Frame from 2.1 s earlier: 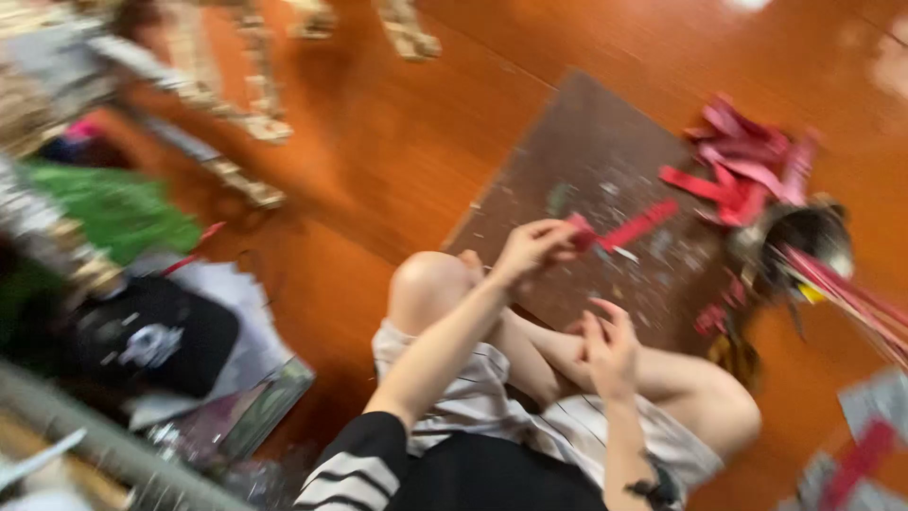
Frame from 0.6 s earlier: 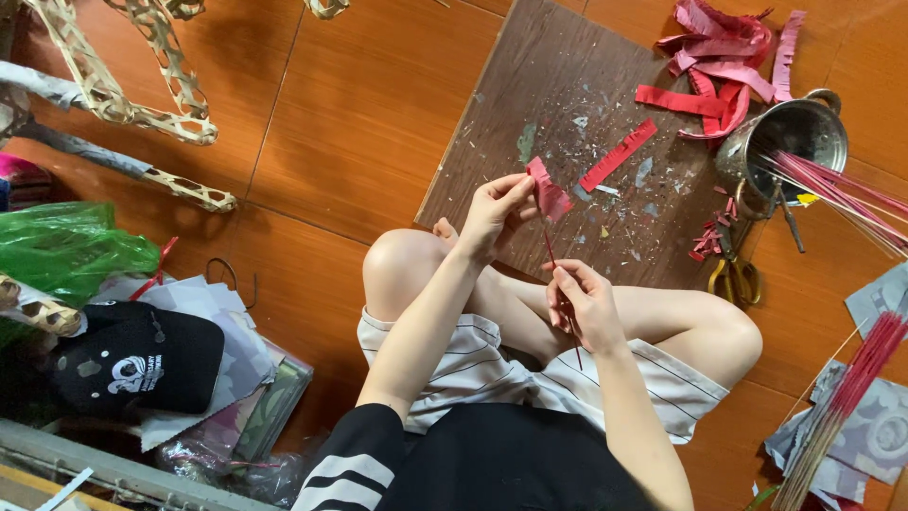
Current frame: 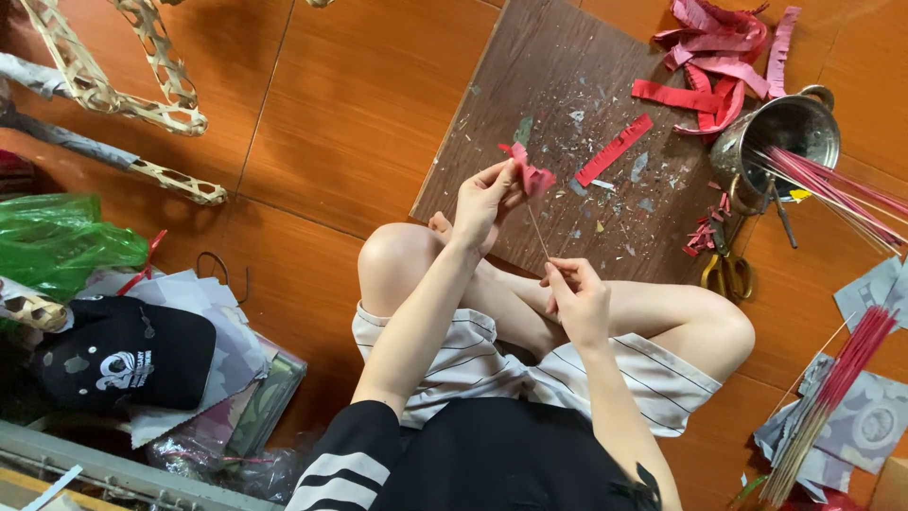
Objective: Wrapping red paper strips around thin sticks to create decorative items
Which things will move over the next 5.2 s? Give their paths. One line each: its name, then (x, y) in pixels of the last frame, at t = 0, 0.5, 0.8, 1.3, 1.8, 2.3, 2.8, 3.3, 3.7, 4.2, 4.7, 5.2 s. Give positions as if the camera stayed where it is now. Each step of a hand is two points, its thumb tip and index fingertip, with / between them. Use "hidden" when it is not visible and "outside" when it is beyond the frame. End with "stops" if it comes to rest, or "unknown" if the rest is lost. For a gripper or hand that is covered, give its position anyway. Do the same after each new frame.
thin red stick: (539, 236) (536, 229) (534, 226) (547, 217) (546, 211) (536, 211) (538, 210) (538, 208) (533, 210) (528, 206) (526, 195) (521, 194)
fringed red paper strip: (531, 173) (539, 172) (532, 169) (544, 170) (545, 162) (532, 164) (534, 158) (537, 168) (536, 166) (528, 163) (528, 156) (514, 149)
left hand: (514, 166)/(521, 167) (522, 169)/(527, 166) (517, 158)/(523, 157) (528, 164)/(541, 158) (532, 168)/(545, 159) (514, 160)/(525, 153) (520, 160)/(532, 155) (524, 161)/(529, 158) (527, 161)/(533, 159) (521, 159)/(526, 160) (524, 163)/(530, 163) (514, 164)/(519, 164)
right hand: (551, 268)/(549, 264) (552, 260)/(542, 259) (544, 265)/(547, 259) (556, 259)/(558, 263) (553, 257)/(551, 260) (550, 259)/(558, 258) (552, 258)/(556, 263) (553, 257)/(548, 259) (544, 253)/(531, 256) (540, 252)/(532, 255) (539, 248)/(525, 254) (530, 244)/(519, 243)

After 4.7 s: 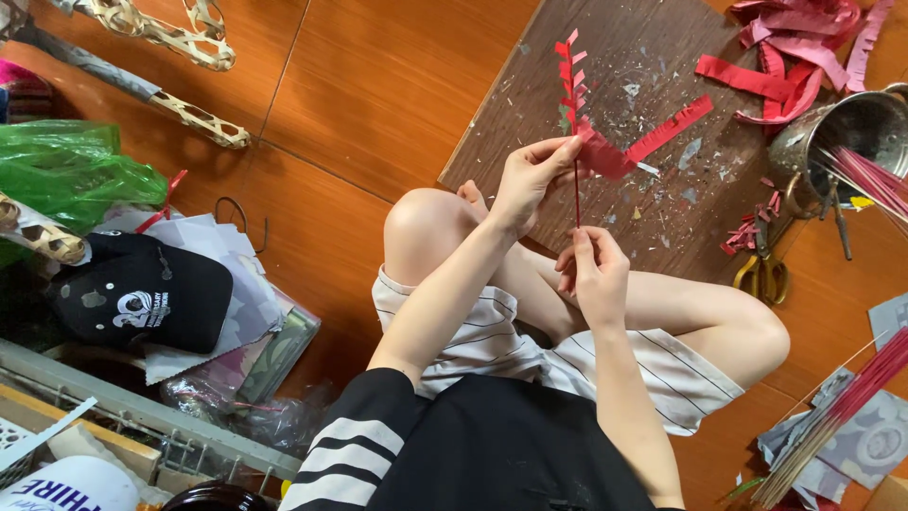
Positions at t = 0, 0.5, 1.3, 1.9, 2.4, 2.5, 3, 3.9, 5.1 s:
thin red stick: (576, 173) (570, 172) (583, 159) (577, 162) (566, 151) (567, 150) (576, 155) (580, 167) (584, 165)
fringed red paper strip: (585, 131) (568, 121) (588, 108) (574, 111) (562, 105) (564, 102) (578, 103) (583, 110) (586, 114)
left hand: (579, 138)/(584, 139) (567, 138)/(570, 139) (583, 153)/(588, 146) (576, 153)/(582, 148) (564, 145)/(568, 142) (565, 146)/(571, 142) (583, 152)/(584, 148) (578, 166)/(580, 163) (587, 166)/(583, 162)
right hand: (582, 232)/(565, 236) (572, 227)/(559, 225) (587, 229)/(572, 224) (586, 230)/(581, 224) (576, 231)/(574, 229) (578, 230)/(571, 228) (586, 235)/(566, 235) (842, 173)/(843, 171) outside

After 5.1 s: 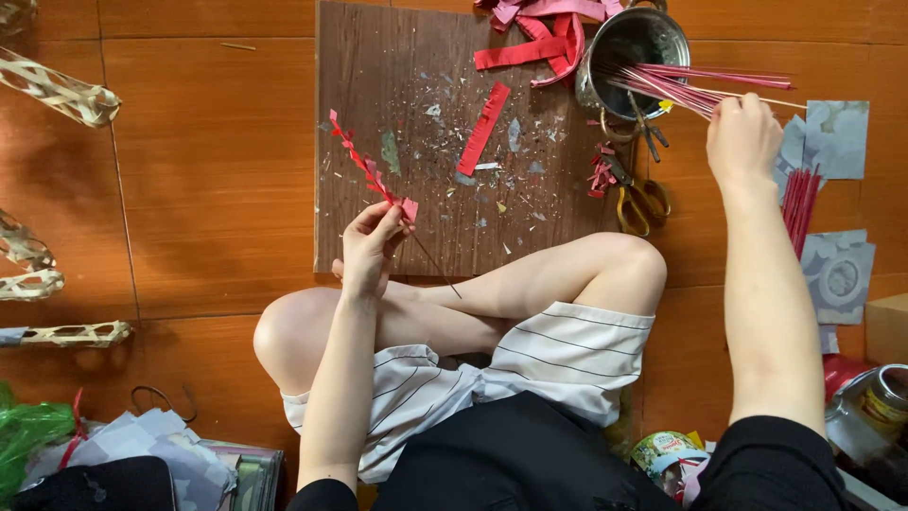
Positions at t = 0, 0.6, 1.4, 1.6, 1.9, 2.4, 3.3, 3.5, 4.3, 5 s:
thin red stick: (396, 210) (397, 209) (367, 184) (365, 182) (371, 184) (369, 186) (380, 197) (378, 196) (371, 192) (372, 205)
fringed red paper strip: (369, 170) (362, 170) (328, 159) (323, 157) (332, 152) (331, 157) (333, 159) (332, 159) (334, 161) (326, 168)
thin red stick: hidden (629, 120) (469, 195) (443, 229) (438, 240) (447, 240) (456, 218) (441, 232) (604, 115) (576, 142)
left hand: (397, 210)/(395, 208) (396, 210)/(392, 206) (367, 183)/(365, 179) (364, 182)/(360, 178) (374, 186)/(371, 181) (369, 187)/(370, 182) (369, 191)/(371, 187) stops
right hand: (719, 115)/(720, 113) (674, 147)/(659, 143) (530, 262)/(516, 243) (515, 290)/(499, 272) (514, 292)/(498, 275) (513, 287)/(501, 273) (536, 268)/(520, 255) (524, 271)/(507, 260) (621, 144)/(638, 120) (435, 249)/(426, 245)

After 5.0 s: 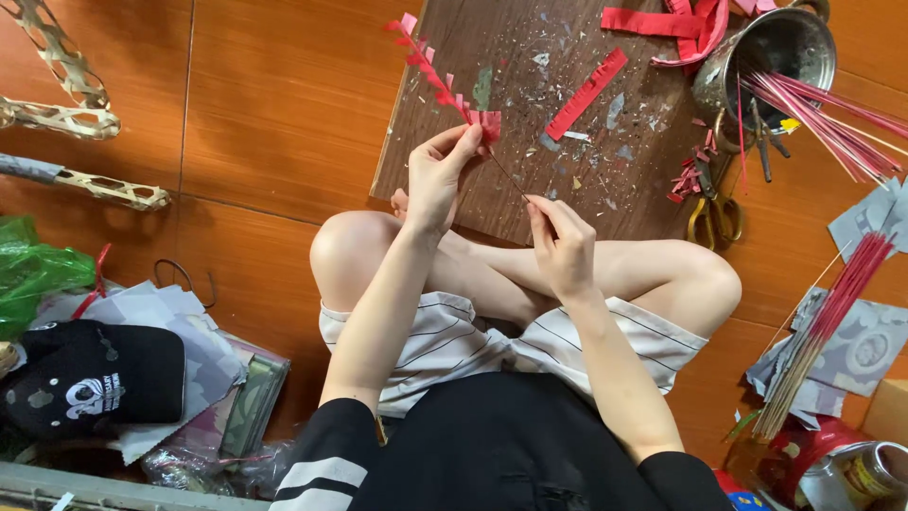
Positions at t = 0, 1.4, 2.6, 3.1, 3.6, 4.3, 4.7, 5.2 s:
thin red stick: (480, 139) (487, 145) (493, 156) (494, 153) (486, 154) (480, 149) stops
fringed red paper strip: (443, 85) (463, 75) (474, 83) (465, 78) (457, 80) (451, 72) (446, 70) (456, 63)
left hand: (476, 126)/(480, 127) (488, 141)/(495, 143) (491, 150)/(499, 151) (492, 150)/(501, 150) (482, 141)/(495, 143) (476, 136)/(484, 133) stops
right hand: (533, 205)/(524, 199) (518, 221)/(498, 229) (513, 226)/(494, 230) (522, 221)/(506, 223) (519, 217)/(502, 218) (512, 222)/(503, 219) (505, 227)/(498, 223) (511, 227)/(501, 226)

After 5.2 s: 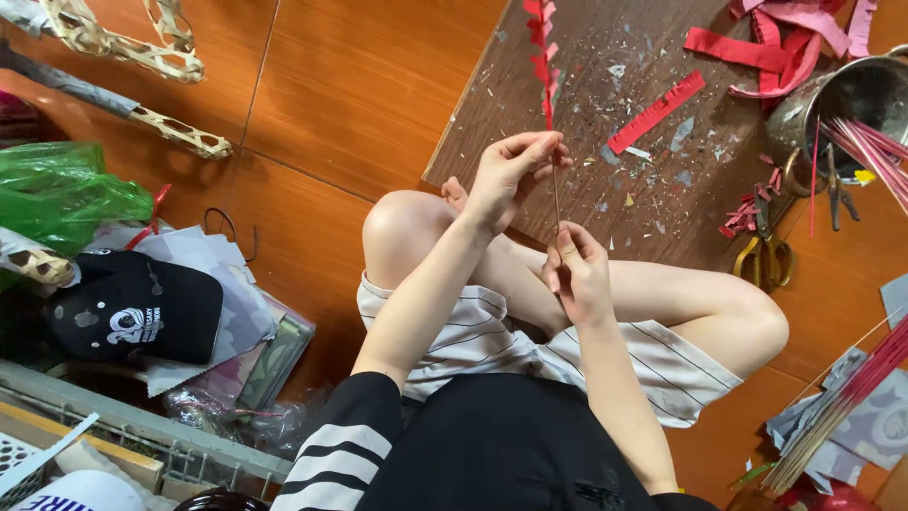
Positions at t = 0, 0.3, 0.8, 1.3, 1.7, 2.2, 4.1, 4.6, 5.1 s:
thin red stick: (550, 142) (585, 136) (411, 48) (365, 70) stops
fringed red paper strip: (543, 60) (606, 33) (432, 19) (400, 32) stops
fringed red paper strip: (655, 112) (655, 112) (655, 112) (655, 112) (655, 112) (655, 112) (586, 176) (603, 178) (599, 177)
left hand: (549, 139)/(559, 137) (589, 165)/(591, 166) (401, 75)/(389, 80) (553, 238)/(551, 220) (547, 252)/(555, 228) (551, 259)/(553, 238) (580, 172)/(589, 167) (590, 184)/(599, 172) (587, 187)/(595, 174)
right hand: (565, 231)/(553, 229) (573, 221)/(555, 219) (623, 241)/(607, 234) (644, 227)/(631, 213) (815, 196)/(836, 191) (621, 169)/(633, 157) unknown

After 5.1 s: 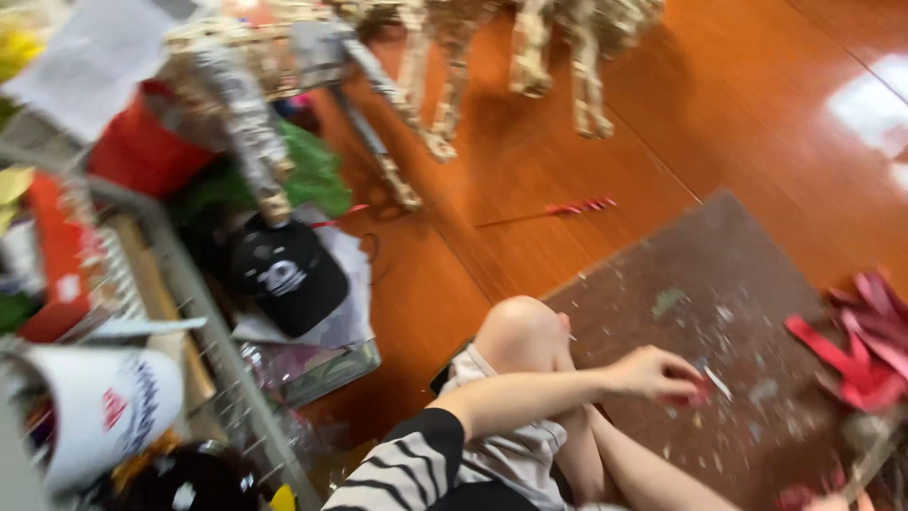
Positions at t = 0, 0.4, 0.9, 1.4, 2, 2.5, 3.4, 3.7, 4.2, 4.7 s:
thin red stick: hidden (881, 482) (901, 498) (895, 500) (725, 384) (706, 377) (708, 392) stops
fringed red paper strip: (687, 393) (660, 395) (660, 395) (661, 389) (678, 312) (687, 302) (700, 316) (701, 320) (696, 318) (693, 319)
left hand: (696, 390)/(703, 385) (695, 400)/(693, 395) (697, 400)/(701, 399) (689, 388)/(689, 381) (684, 301)/(685, 299) (691, 293)/(694, 292) (705, 308)/(707, 303) (709, 310)/(713, 306) (706, 311)/(708, 306) (702, 313)/(711, 308)
right hand: (843, 495)/(860, 479) (868, 494)/(872, 485) outside outside/(825, 504) (690, 473)/(691, 448) (679, 466)/(679, 440) (680, 472)/(679, 447) (680, 473)/(679, 449) (692, 481)/(690, 456) (691, 481)/(695, 460)

